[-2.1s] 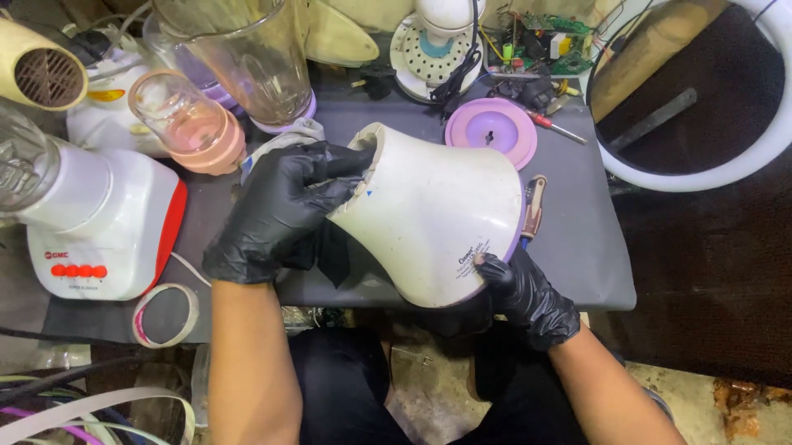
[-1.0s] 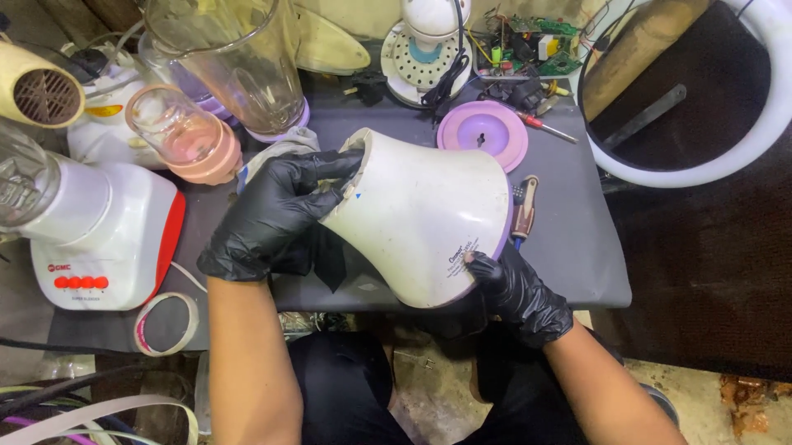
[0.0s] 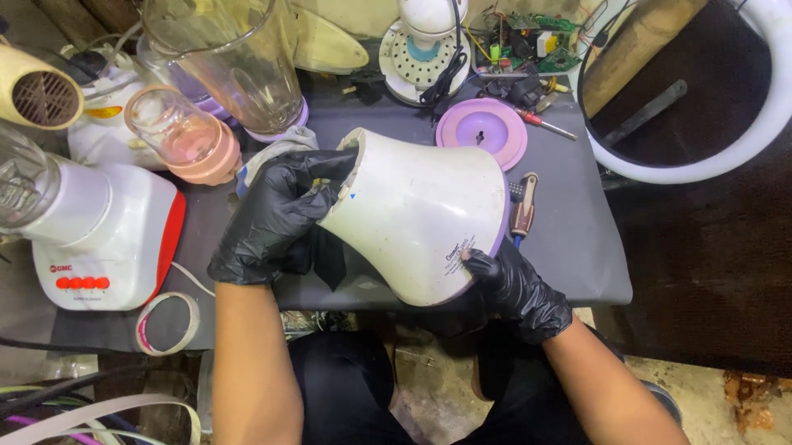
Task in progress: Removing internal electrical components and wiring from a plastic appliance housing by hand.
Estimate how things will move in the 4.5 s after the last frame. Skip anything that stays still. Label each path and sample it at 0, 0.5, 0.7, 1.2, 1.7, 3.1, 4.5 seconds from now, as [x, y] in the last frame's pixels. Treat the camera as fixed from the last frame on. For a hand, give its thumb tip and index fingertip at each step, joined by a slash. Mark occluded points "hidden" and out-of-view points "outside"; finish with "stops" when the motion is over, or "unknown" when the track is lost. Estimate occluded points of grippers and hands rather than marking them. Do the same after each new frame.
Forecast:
round metal blender blade assembly: [324, 185] [337, 180] [332, 176] [304, 170] [307, 163] [315, 185] [319, 185]
left hand: [348, 181]/[353, 156] [338, 160]/[335, 129] [352, 179]/[340, 132] [327, 164]/[298, 126] [318, 162]/[303, 126] [349, 192]/[346, 158] [344, 197]/[338, 162]
right hand: [444, 227]/[455, 208] [438, 224]/[458, 213] [455, 226]/[458, 217] [446, 231]/[455, 221] [448, 232]/[455, 222] [431, 238]/[447, 220] [432, 240]/[454, 220]

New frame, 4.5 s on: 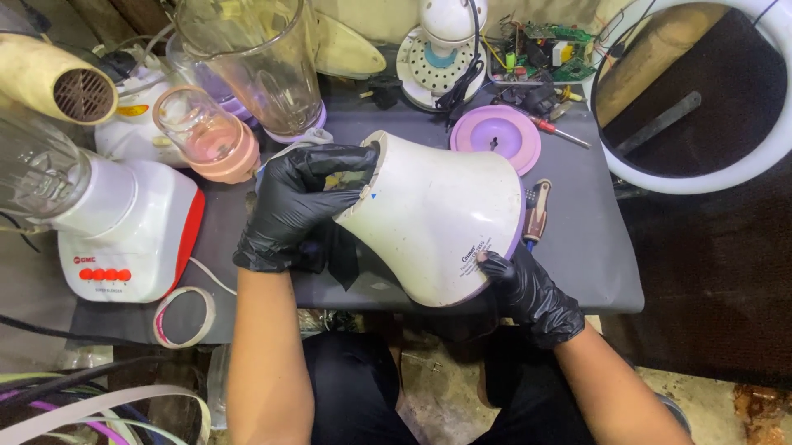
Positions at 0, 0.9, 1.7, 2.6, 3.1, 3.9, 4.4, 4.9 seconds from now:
round metal blender blade assembly: [346, 180] [343, 185] [342, 183] [337, 185] [336, 183] [330, 189] [339, 183] [348, 177]
left hand: [371, 193]/[365, 160] [369, 198]/[370, 171] [378, 196]/[378, 155] [367, 198]/[368, 166] [366, 185]/[368, 155] [366, 202]/[369, 174] [357, 202]/[360, 180] [367, 188]/[361, 167]

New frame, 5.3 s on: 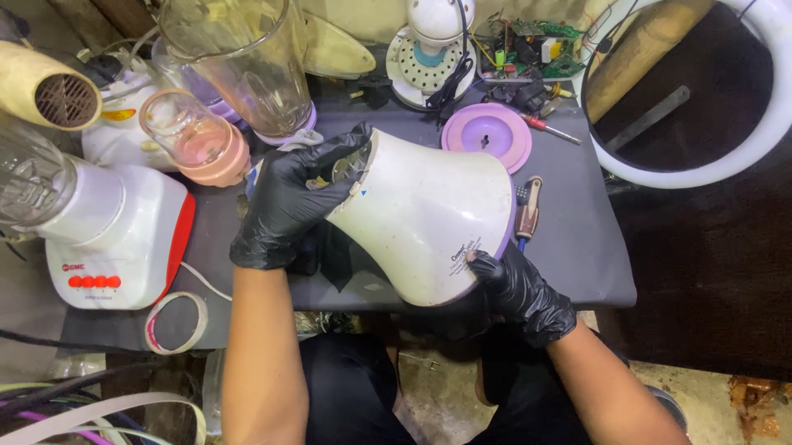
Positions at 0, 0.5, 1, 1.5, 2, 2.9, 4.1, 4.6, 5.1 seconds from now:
round metal blender blade assembly: [350, 167] [344, 175] [338, 180] [334, 182] [330, 185] [322, 190] [321, 194] [325, 189] [320, 184]
left hand: [370, 173]/[364, 137] [359, 175]/[354, 147] [361, 185]/[355, 160] [356, 184]/[360, 161] [362, 195]/[353, 161] [347, 200]/[344, 164] [346, 207]/[343, 176] [354, 198]/[350, 167] [358, 185]/[353, 163]
right hand: [453, 226]/[457, 220] [458, 224]/[453, 223] [460, 224]/[447, 225] [441, 224]/[445, 216] [447, 222]/[456, 209] [427, 236]/[442, 216] [424, 239]/[442, 216] [434, 231]/[450, 217] [436, 228]/[450, 214]

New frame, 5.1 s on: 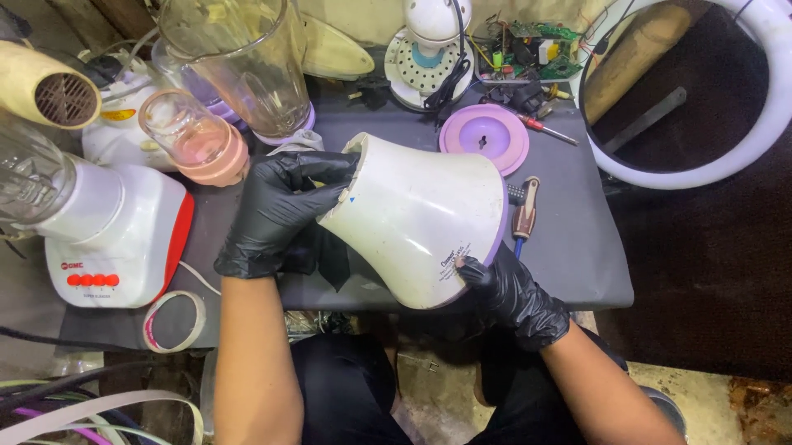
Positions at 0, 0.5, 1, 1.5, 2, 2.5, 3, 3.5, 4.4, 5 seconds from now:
left hand: [354, 186]/[349, 164] [350, 192]/[345, 171] [348, 191]/[343, 171] [349, 189]/[346, 168] [345, 194]/[349, 176] [345, 202]/[346, 188] [358, 181]/[350, 158] [348, 188]/[346, 162] [348, 197]/[345, 166] [346, 195]/[344, 165]
right hand: [433, 229]/[447, 215] [437, 242]/[448, 218] [424, 240]/[440, 219] [420, 236]/[442, 211] [424, 235]/[448, 213] [424, 242]/[449, 213] [426, 239]/[450, 214] [427, 243]/[449, 215] [427, 239]/[444, 212] [433, 245]/[449, 213]

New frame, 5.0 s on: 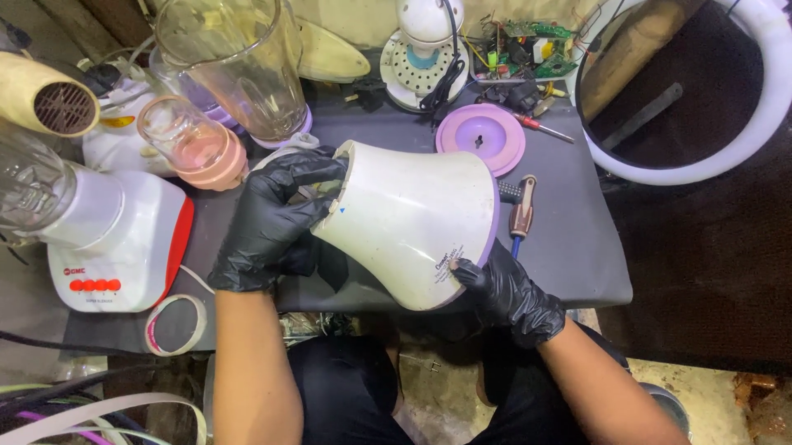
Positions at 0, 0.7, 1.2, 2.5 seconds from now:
left hand: [342, 198]/[339, 169] [340, 205]/[343, 179] [342, 204]/[342, 169] [397, 246]/[354, 165]

